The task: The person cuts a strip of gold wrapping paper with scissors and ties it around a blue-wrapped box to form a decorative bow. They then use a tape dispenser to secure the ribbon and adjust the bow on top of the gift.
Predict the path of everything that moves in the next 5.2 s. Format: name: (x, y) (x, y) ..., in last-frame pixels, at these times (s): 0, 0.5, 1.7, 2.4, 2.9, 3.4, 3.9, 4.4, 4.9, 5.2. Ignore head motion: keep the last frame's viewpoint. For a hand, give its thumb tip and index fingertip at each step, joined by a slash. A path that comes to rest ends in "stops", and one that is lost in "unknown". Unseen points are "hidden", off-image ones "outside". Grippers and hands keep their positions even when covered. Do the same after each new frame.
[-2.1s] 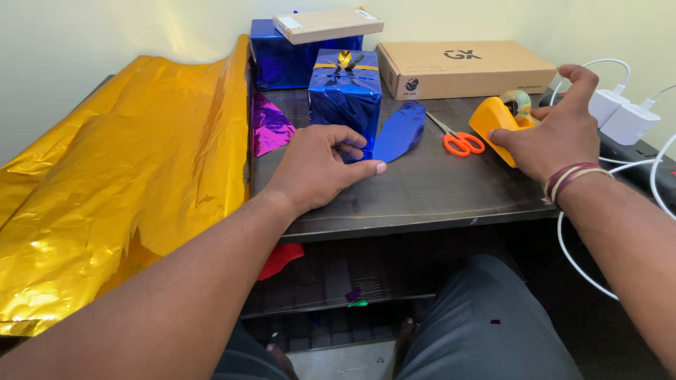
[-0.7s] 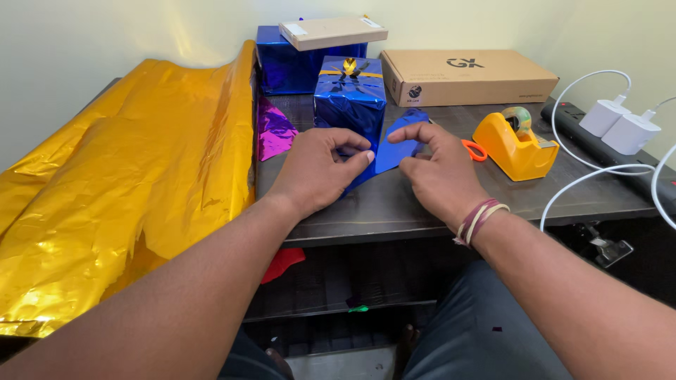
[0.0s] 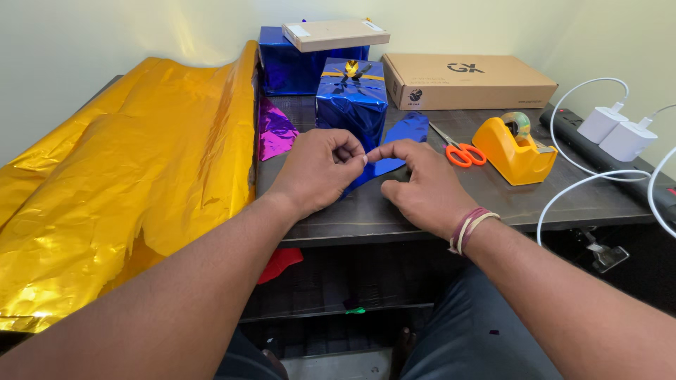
small piece of clear tape: (367, 158) (371, 161) (388, 151) hidden hidden hidden hidden hidden hidden hidden
left hand: (364, 161)/(362, 162) (362, 160)/(360, 162) (350, 132)/(321, 154) (322, 101)/(313, 92) (337, 112)/(326, 113) (332, 112)/(311, 105) (340, 126)/(296, 96) (347, 133)/(303, 94) (350, 134)/(306, 99) (350, 135)/(306, 99)
right hand: (389, 186)/(373, 159) (381, 170)/(376, 155) (395, 154)/(393, 150) (394, 108)/(415, 88) (384, 107)/(421, 93) (379, 119)/(403, 101) (386, 100)/(387, 101) (382, 103)/(385, 106) (389, 103)/(389, 105) (389, 103)/(393, 109)

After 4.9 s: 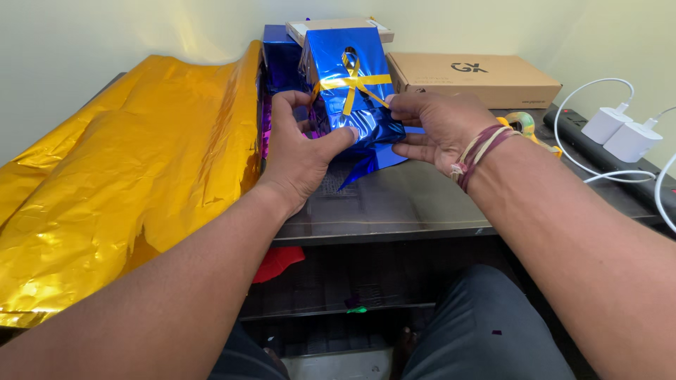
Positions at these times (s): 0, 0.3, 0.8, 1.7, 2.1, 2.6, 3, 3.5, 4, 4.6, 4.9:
blue gift box with gold ribbon bow: (351, 91) (350, 90) (350, 87) (352, 86) (358, 85) (359, 85) (356, 82) (362, 75) (374, 77) (375, 90) (371, 88)
left hand: (355, 132)/(310, 96) (355, 132)/(310, 96) (354, 129)/(310, 96) (353, 132)/(314, 94) (352, 132)/(319, 92) (330, 120)/(315, 89) (369, 136)/(316, 97) (365, 142)/(317, 80) (376, 147)/(322, 90) (372, 146)/(331, 108) (367, 141)/(334, 109)
right hand: (394, 101)/(394, 103) (394, 100)/(398, 106) (390, 104)/(397, 107) (406, 108)/(399, 109) (397, 108)/(402, 117) (393, 135)/(390, 126) (379, 160)/(381, 125) (407, 128)/(414, 105) (399, 133)/(408, 101) (389, 142)/(406, 113) (381, 150)/(400, 113)

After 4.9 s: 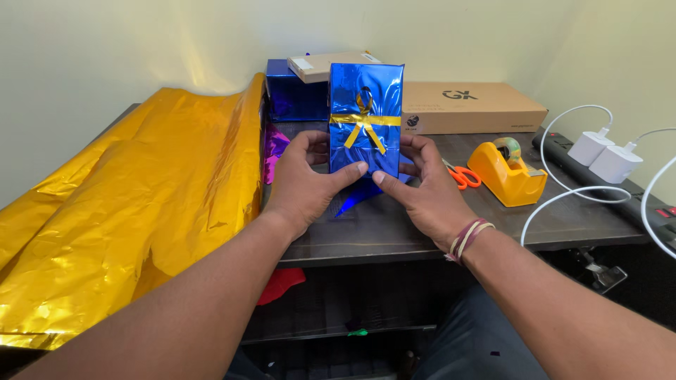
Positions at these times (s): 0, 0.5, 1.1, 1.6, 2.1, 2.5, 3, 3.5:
blue gift box with gold ribbon bow: (365, 120) (364, 116) (355, 116) (356, 113) (350, 109) (350, 108) (362, 115) (374, 116)
left hand: (363, 168)/(332, 139) (359, 162)/(328, 132) (351, 162)/(325, 134) (337, 147)/(325, 130) (307, 132)/(316, 129) (305, 129)/(307, 130) (351, 148)/(331, 133) (351, 147)/(339, 131)
right hand: (376, 176)/(394, 141) (379, 172)/(394, 137) (375, 179)/(389, 138) (375, 180)/(386, 132) (379, 184)/(382, 136) (377, 187)/(377, 139) (383, 171)/(389, 146) (399, 159)/(399, 142)

